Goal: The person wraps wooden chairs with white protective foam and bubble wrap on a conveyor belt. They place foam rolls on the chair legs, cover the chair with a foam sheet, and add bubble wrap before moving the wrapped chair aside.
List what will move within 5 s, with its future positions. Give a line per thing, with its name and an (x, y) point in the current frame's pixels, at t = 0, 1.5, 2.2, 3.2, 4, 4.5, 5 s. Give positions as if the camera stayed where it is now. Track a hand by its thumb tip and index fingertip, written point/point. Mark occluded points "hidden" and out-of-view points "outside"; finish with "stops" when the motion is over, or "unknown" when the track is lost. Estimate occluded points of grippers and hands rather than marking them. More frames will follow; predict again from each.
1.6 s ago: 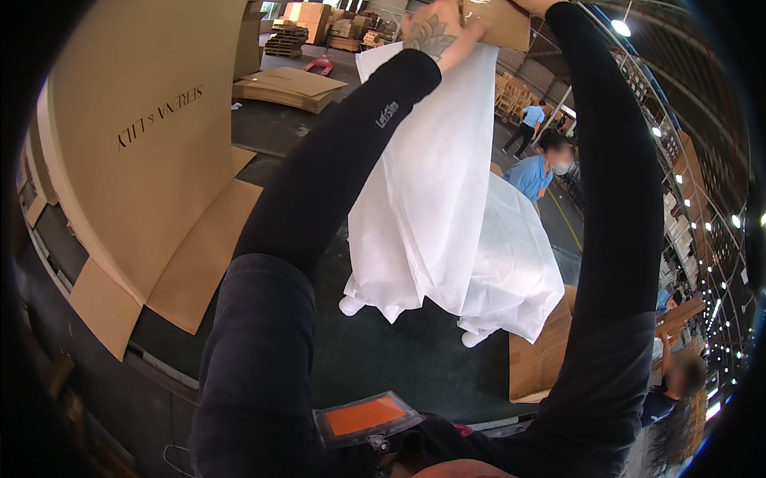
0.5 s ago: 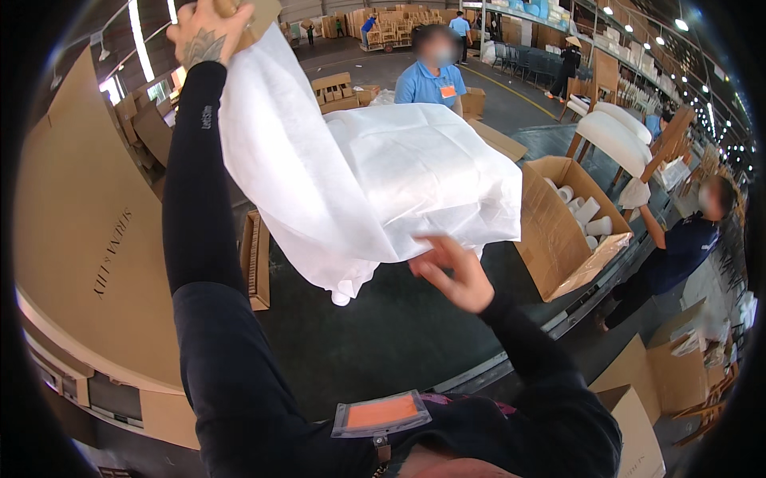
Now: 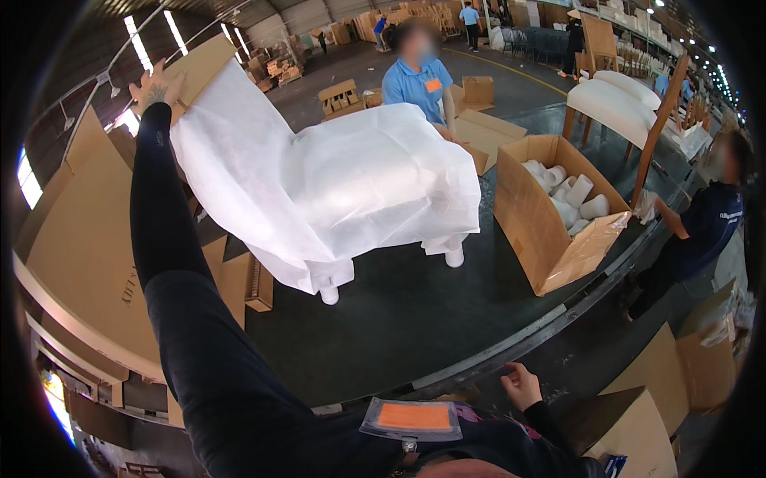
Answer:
long cardboard end cap: (197, 72) (197, 85) (196, 87) (151, 91) (123, 116) (140, 113) (149, 112)
left hand: (186, 74)/(166, 59) (206, 78)/(189, 63) (189, 93)/(170, 56) (104, 151)/(97, 132) (79, 207)/(83, 154) (195, 135)/(172, 121) (197, 154)/(177, 134)
right hand: (503, 378)/(507, 364) (477, 325)/(491, 307) (471, 324)/(488, 307) (460, 325)/(462, 316) unknown

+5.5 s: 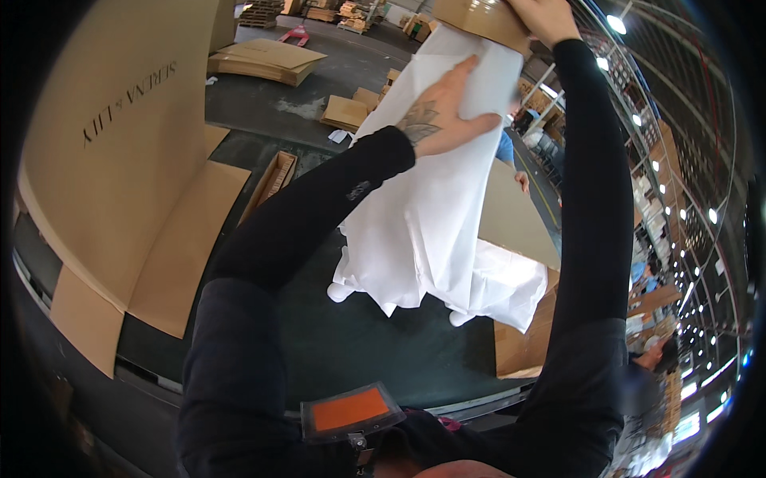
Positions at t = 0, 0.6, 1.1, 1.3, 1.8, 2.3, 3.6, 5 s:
long cardboard end cap: (481, 18) outside stops
cardboard box of foam rolls: (524, 341) (524, 341) (524, 341) (524, 341) (527, 319) (524, 321) (507, 315) (507, 316)
left hand: (496, 122)/(468, 57) (352, 373)/(342, 376) (506, 402)/(513, 393) (552, 400)/(562, 389) (555, 359)/(559, 343) (547, 359)/(550, 351) (527, 329)/(522, 323) (528, 331)/(522, 320)
right hand: outside (433, 397)/(452, 371) outside outside (483, 474)/(488, 468) (580, 377)/(585, 370) (565, 336)/(572, 315) (567, 334)/(571, 315)

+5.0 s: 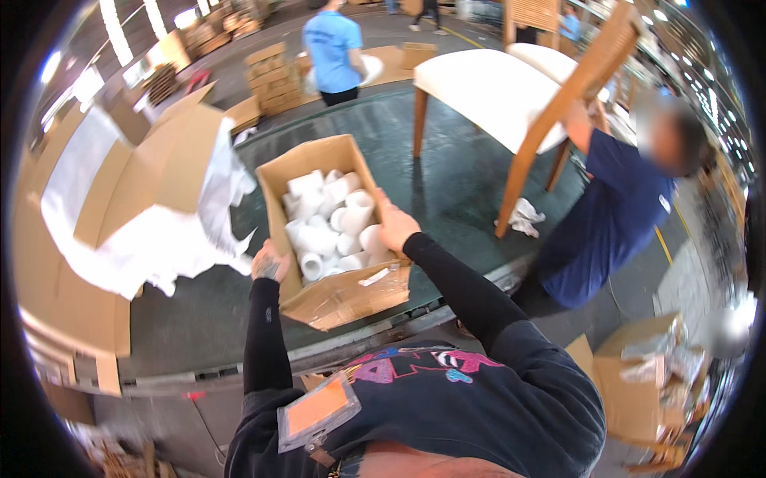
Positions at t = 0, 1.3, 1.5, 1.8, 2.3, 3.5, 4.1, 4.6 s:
right hand: (385, 221)/(383, 187) (388, 212)/(397, 210) (388, 210)/(398, 209) (389, 212)/(399, 212) stops

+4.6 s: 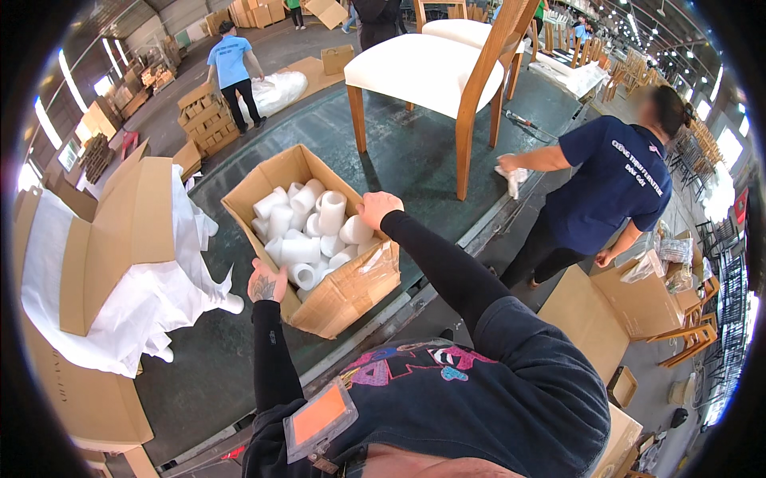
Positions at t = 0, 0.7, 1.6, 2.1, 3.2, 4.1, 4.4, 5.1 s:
wooden cane-back chair with white seat: (431, 74) (431, 74) (431, 74) (431, 74) (431, 74) (431, 74) (431, 74) (395, 91)
left hand: (287, 266)/(261, 266) (283, 269)/(260, 267) (286, 268)/(262, 269) (286, 266)/(263, 267) (274, 271)/(257, 266) (273, 214)/(250, 201) (496, 80)/(465, 53) (291, 60)/(277, 66)
right hand: (357, 206)/(368, 205) (357, 208)/(368, 206) (360, 208)/(373, 205) (361, 208)/(374, 204) (356, 209)/(366, 205) (516, 112)/(514, 111) (534, 38)/(516, 38) (460, 55)/(454, 57)

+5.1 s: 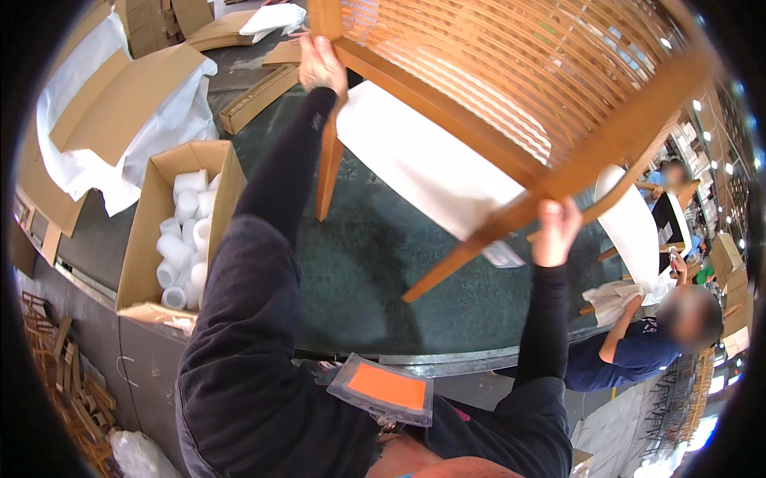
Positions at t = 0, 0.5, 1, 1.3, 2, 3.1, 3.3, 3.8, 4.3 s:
cardboard box of foam rolls: (182, 233) (182, 233) (182, 233) (182, 233) (184, 250) (284, 288) (367, 321) (501, 324) (499, 320)
wooden cane-back chair with white seat: (443, 161) (439, 129) (428, 127) (423, 126) (426, 120) stops
left hand: (320, 34)/(314, 32) (311, 73)/(340, 81) (389, 124)/(370, 104) (370, 101)/(355, 81) (225, 320)/(202, 297) (200, 320)/(177, 284) (333, 409)/(318, 357) (389, 207)/(346, 160) (352, 41)/(319, 26)
right hand: (546, 195)/(541, 189) (360, 155)/(393, 136) (474, 136)/(491, 124) (461, 131)/(485, 119) (456, 125)/(480, 109) (365, 301)/(365, 282) (455, 331)/(458, 313) (551, 372)/(556, 364) (548, 368)/(555, 360)

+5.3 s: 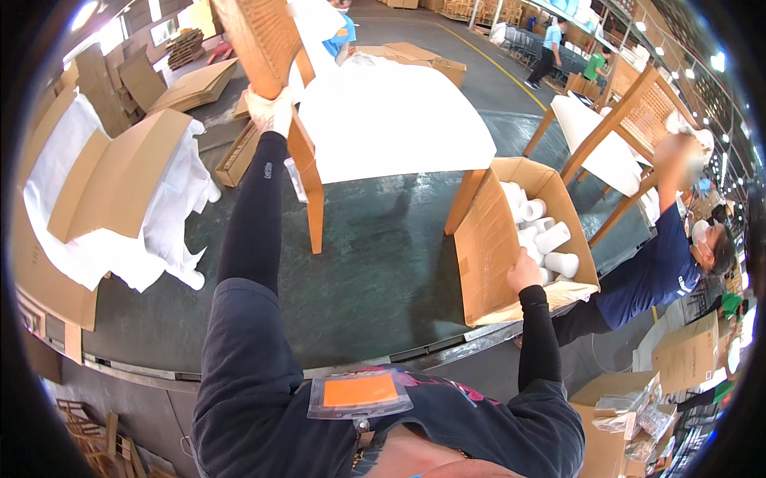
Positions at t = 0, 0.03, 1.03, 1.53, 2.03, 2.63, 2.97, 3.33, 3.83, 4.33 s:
cardboard box of foam rolls: (524, 241) (520, 236) (526, 209) (489, 219) stops
wooden cane-back chair with white seat: (377, 125) (370, 125) (359, 121) stops
white foam cover sheet: (317, 24) (317, 24) (317, 24) (317, 24) (317, 24) (250, 39) (234, 52) (219, 54) (237, 63) (273, 55)
left hand: (292, 83)/(262, 78) (286, 82)/(255, 79) (312, 232)/(271, 219) (248, 261)/(218, 265) (181, 41)/(147, 45) (197, 10)/(185, 3) (155, 11)/(149, 11) (99, 88)/(97, 94) (165, 128)/(157, 131) (226, 196)/(212, 200)
right hand: (510, 261)/(523, 245) (509, 256)/(520, 241) (496, 223)/(506, 218) (501, 200)/(521, 169) outside (335, 1)/(348, 1) (334, 35)/(347, 21) outside (344, 59)/(338, 38) (381, 163)/(364, 146)

